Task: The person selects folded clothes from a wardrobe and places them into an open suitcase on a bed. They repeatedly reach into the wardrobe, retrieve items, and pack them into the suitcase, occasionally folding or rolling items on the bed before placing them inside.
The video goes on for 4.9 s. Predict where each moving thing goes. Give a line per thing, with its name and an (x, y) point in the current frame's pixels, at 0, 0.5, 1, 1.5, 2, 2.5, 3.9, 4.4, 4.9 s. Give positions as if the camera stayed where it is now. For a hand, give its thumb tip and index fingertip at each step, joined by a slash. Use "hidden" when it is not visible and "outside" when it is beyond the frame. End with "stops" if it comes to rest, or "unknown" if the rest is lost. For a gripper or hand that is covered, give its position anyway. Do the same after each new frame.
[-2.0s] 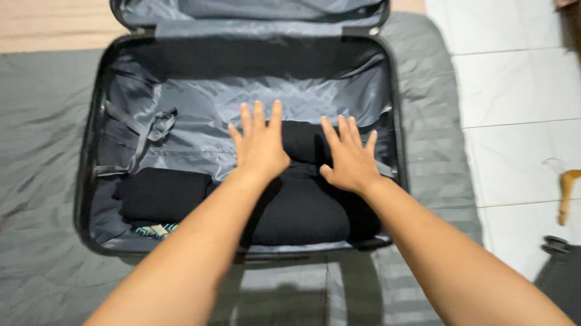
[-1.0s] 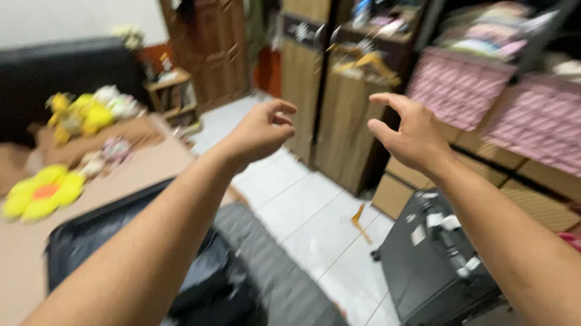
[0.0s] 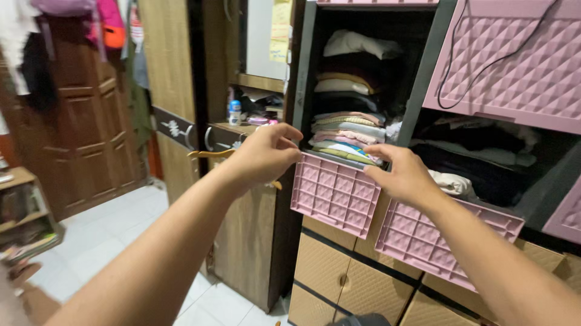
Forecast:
black folded sweater: (354, 63) (354, 63) (354, 63) (354, 63) (354, 63) (354, 63) (386, 75) (394, 77) (391, 85)
white and maroon folded garments: (360, 48) (360, 48) (360, 48) (360, 48) (360, 48) (360, 48) (375, 53) (370, 51) (363, 59)
left hand: (298, 155)/(300, 139) (311, 137)/(316, 132) (333, 114)/(337, 110) (342, 98)/(348, 94) (344, 77)/(350, 69) (354, 60)/(367, 37) (361, 48)/(370, 40) (361, 56)/(373, 52) (350, 69)/(364, 58)
right hand: (368, 170)/(368, 149) (371, 140)/(373, 131) (379, 118)/(380, 111) (381, 107)/(384, 100) (377, 87)/(382, 79) (369, 67)/(371, 54) (396, 90)/(408, 85) (405, 67)/(419, 67) (410, 66)/(416, 67)

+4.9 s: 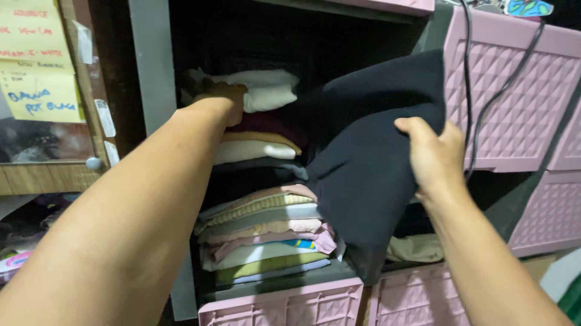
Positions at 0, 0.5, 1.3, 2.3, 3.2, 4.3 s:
black folded sweater: (377, 158) (417, 175) hidden hidden hidden hidden
left hand: (230, 112)/(243, 90) (383, 159)/(352, 138) unknown
right hand: (403, 121)/(399, 119) (429, 140)/(419, 134) unknown

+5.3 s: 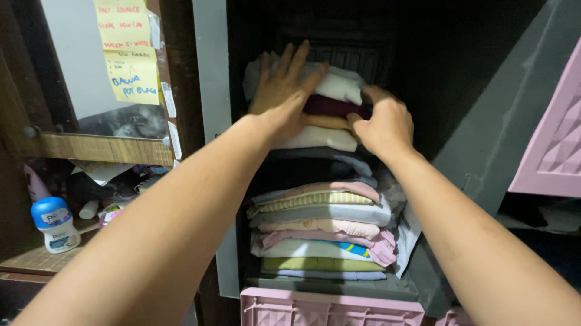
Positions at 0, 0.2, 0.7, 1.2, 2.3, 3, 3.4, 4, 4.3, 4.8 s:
tan and cream folded garments: (318, 132) (318, 132) (318, 132) (318, 132) (307, 125) (313, 89) (321, 116) (340, 208) outside (306, 297)
white and maroon folded garments: (322, 91) (324, 80) (331, 55) (336, 60) (353, 80) (359, 49) (342, 48) (378, 61) (413, 110) (397, 83)
left hand: (306, 109)/(325, 61) (294, 93)/(304, 71) (292, 55)/(294, 29) (313, 83)/(315, 54) (292, 152)/(319, 103) (315, 86)/(333, 72) (311, 115)/(343, 86) (291, 214)/(348, 132) (276, 299)/(347, 192) (254, 240)/(304, 158)
right hand: (349, 115)/(363, 88) (357, 96)/(375, 94) (400, 62)/(361, 86) (391, 54)/(342, 76) (384, 68)/(373, 62) (403, 56)/(391, 44) (385, 47)/(372, 32) (426, 35)/(383, 42) (460, 75)/(403, 71) (414, 59)/(374, 44)

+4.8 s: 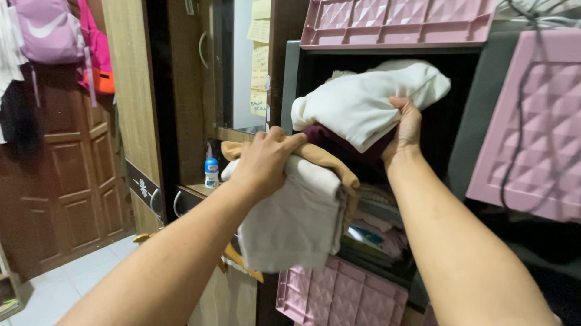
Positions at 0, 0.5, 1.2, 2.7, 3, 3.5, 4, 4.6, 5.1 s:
tan and cream folded garments: (290, 199) (301, 188) (285, 210) hidden hidden hidden hidden hidden hidden
white and maroon folded garments: (365, 110) (368, 97) (355, 140) (355, 140) (355, 140) (355, 140) (355, 140) (353, 127) (356, 128)
left hand: (276, 169)/(304, 138) (289, 152)/(313, 125) (268, 178)/(291, 150) unknown
right hand: (393, 99)/(377, 89) (390, 88)/(384, 85) (327, 130)/(339, 122) unknown

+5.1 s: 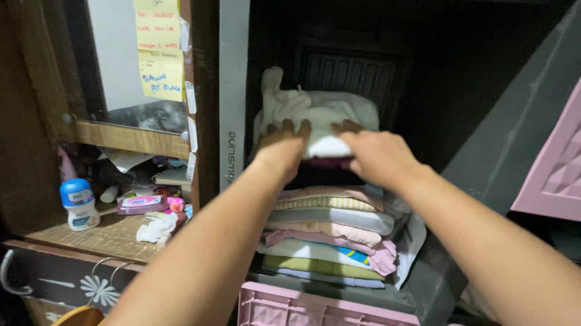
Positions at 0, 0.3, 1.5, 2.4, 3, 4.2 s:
white and maroon folded garments: (320, 125) (324, 119) (320, 111) (327, 81) (325, 123) hidden
gray folded garment: hidden (339, 161) (343, 159) (334, 130) (346, 196) hidden
left hand: (293, 161)/(308, 123) (290, 127)/(308, 109) (316, 161)/(323, 151) (291, 112)/(303, 88) (287, 195)/(313, 163) unknown
right hand: (346, 172)/(344, 140) (356, 144)/(349, 112) (358, 101)/(352, 100) (359, 99)/(339, 107) (347, 149)/(333, 152) unknown

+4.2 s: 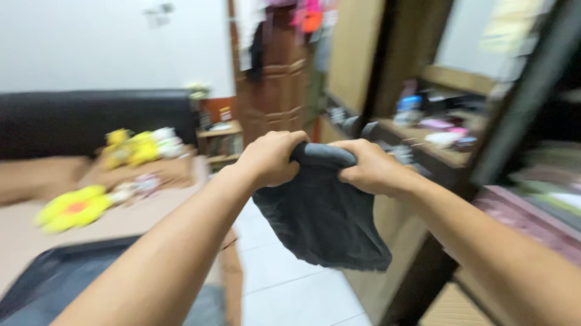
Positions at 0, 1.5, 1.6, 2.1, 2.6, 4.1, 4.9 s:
left hand: (291, 166)/(303, 147) (315, 205)/(326, 195) (374, 202)/(384, 194) outside outside unknown
right hand: (345, 178)/(322, 153) (375, 209)/(369, 194) (443, 208)/(435, 192) outside outside unknown

